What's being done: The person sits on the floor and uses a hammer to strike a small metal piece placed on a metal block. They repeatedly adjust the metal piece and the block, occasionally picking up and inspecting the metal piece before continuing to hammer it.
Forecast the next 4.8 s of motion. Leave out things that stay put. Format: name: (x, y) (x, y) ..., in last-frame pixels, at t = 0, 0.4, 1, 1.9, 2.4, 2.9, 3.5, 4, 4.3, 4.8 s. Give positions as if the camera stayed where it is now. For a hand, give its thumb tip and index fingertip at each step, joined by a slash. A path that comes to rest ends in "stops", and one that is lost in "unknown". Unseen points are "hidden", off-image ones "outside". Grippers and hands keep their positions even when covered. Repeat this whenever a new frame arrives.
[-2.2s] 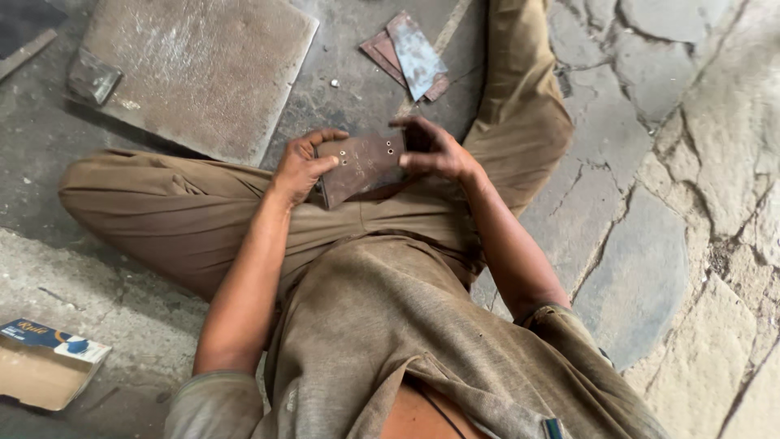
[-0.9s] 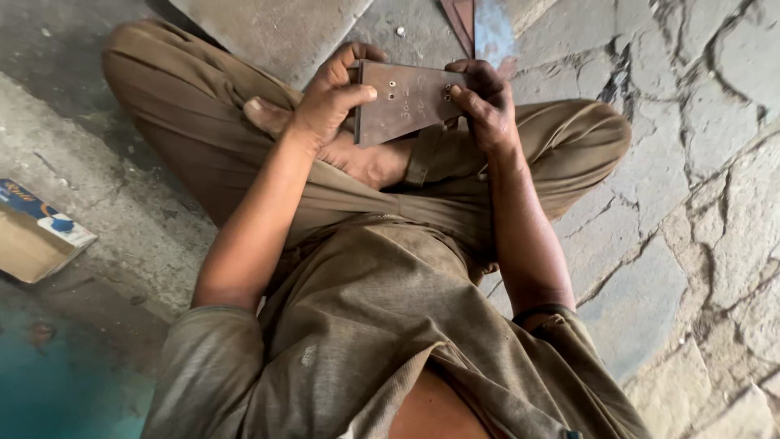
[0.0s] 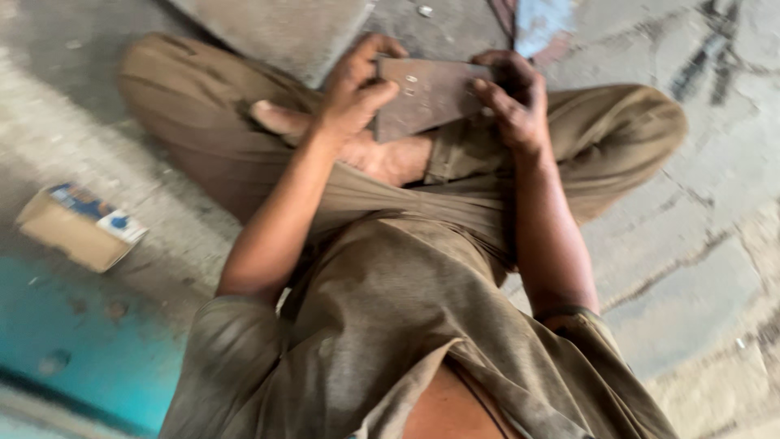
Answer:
brown metal template plate with four holes: (424, 95) (431, 106) (432, 106) (432, 105) (431, 108) (431, 107) (430, 105) (437, 99) (438, 85) (441, 77)
left hand: (391, 86)/(399, 59) (402, 92)/(420, 71) (411, 83)/(424, 68) (414, 85)/(419, 73) (409, 84)/(423, 71) (406, 82)/(422, 68) (410, 81)/(422, 72) (413, 81)/(411, 40) (412, 66)/(413, 50) (408, 63)/(414, 43)
right hand: (479, 85)/(479, 64) (485, 89)/(483, 67) (481, 86)/(479, 66) (481, 88)/(480, 68) (481, 87)/(478, 67) (538, 57)/(494, 46) (543, 57)/(512, 45) (528, 52)/(508, 44) outside outside

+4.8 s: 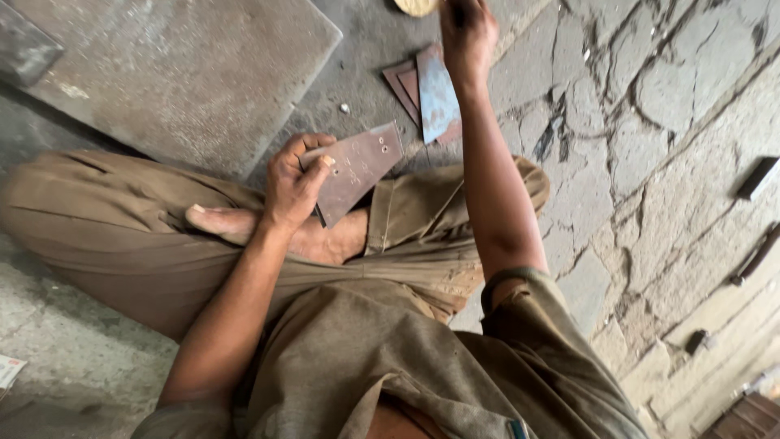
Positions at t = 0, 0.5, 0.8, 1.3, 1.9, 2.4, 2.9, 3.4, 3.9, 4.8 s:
thin marking stick: hidden hidden hidden (422, 14) (416, 9) (394, 148) (387, 147) (387, 146) (342, 169) (339, 169)
right hand: (446, 3)/(451, 9) (436, 7)/(438, 14) (429, 12)/(438, 21) (430, 16)/(431, 15) outside/(420, 4) (407, 152)/(409, 149) (395, 154)/(397, 149) (397, 154)/(398, 150) (358, 179)/(357, 174) (348, 180)/(347, 176)

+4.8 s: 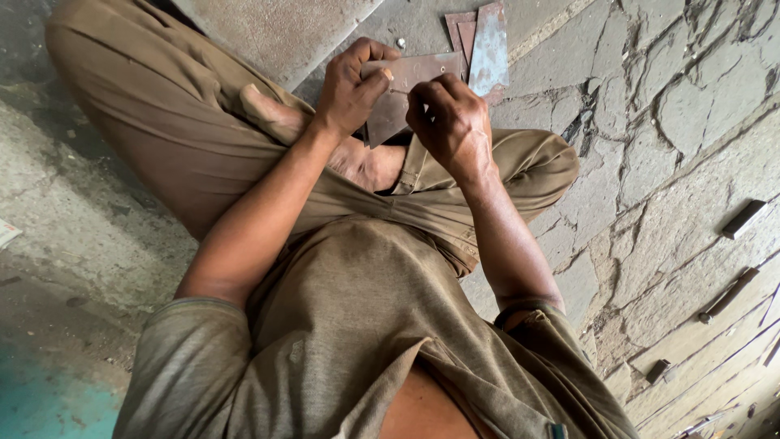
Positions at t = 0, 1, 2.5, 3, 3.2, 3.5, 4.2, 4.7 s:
brown metal template plate with four holes: (402, 90) (403, 86) (615, 96) hidden hidden hidden (536, 93) (410, 122)
plain reddish-grey tapered metal plate: hidden hidden (427, 83) (548, 96) stops
blue tapered metal plate: (489, 49) (489, 49) (489, 49) (489, 49) (489, 49) (471, 63) (413, 108) hidden
thin marking stick: (400, 91) outside hidden outside outside outside hidden hidden
left hand: (385, 72)/(392, 60) (377, 65)/(383, 54) (404, 25)/(412, 48) (500, 98)/(528, 33) (484, 106)/(516, 35) (467, 112)/(498, 57) (372, 75)/(400, 61) (378, 102)/(405, 76)
right hand: (413, 101)/(415, 96) outside (634, 117)/(635, 90) unknown

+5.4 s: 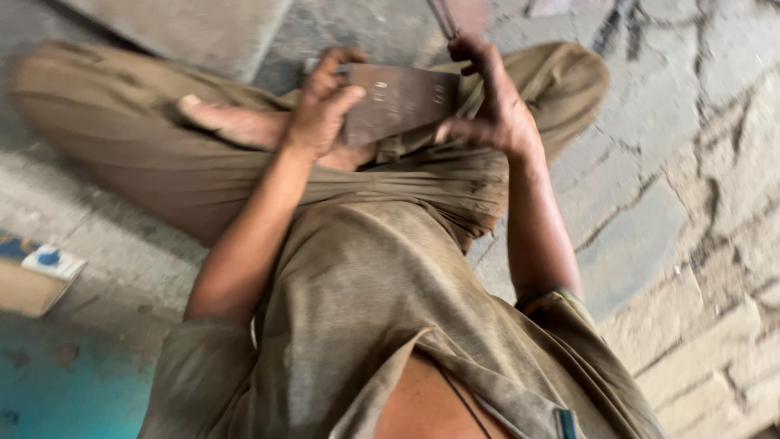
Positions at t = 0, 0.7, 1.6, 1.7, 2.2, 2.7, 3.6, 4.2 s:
brown metal template plate with four holes: (397, 102) (402, 101) (402, 105) (403, 107) (403, 115) (401, 117) (405, 116) (403, 123)
left hand: (360, 93)/(361, 59) (369, 91)/(368, 58) (366, 98)/(370, 62) (367, 101)/(373, 65) (376, 110)/(388, 82) (377, 108)/(389, 83) (377, 111)/(393, 82) (377, 113)/(394, 87)
right hand: (439, 130)/(460, 40) (458, 93)/(457, 69) (456, 96)/(456, 72) (455, 96)/(455, 73) (455, 100)/(453, 77) (453, 101)/(452, 79) (462, 95)/(456, 65) (457, 96)/(452, 81)

